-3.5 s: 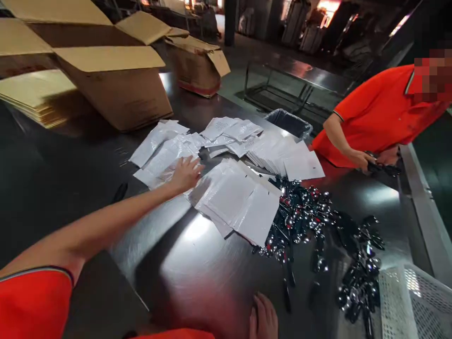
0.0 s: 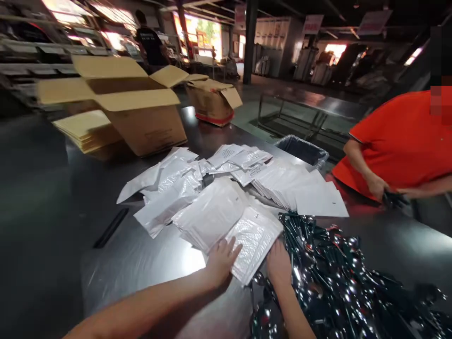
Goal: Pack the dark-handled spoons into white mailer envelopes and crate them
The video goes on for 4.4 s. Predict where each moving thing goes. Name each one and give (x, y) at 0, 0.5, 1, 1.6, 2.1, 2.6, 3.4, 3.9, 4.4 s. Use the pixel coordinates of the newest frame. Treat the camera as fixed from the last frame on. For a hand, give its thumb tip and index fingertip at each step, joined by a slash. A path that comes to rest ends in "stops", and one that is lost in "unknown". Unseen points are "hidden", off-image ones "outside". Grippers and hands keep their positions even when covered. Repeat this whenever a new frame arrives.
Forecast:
stack of white mailer envelopes: (230, 226) (240, 238) (239, 246) (241, 253) (238, 241) (240, 249) stops
left hand: (234, 269)/(242, 248) (215, 201)/(209, 198) (204, 201)/(211, 198) (217, 225)/(225, 215) (220, 287)/(232, 279) outside outside outside outside

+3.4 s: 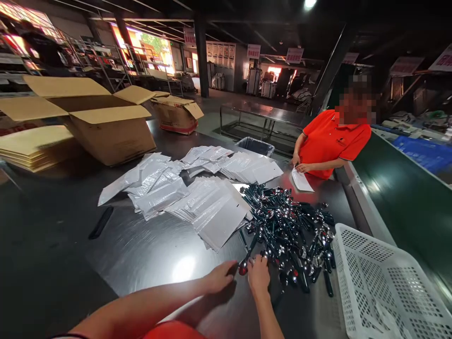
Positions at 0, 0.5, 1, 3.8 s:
bunch of dark-handled spoons: hidden (238, 268) (229, 270) (219, 289)
left hand: (230, 282)/(238, 268) (237, 277)/(244, 267) (239, 253)/(242, 255) (234, 256)/(231, 262)

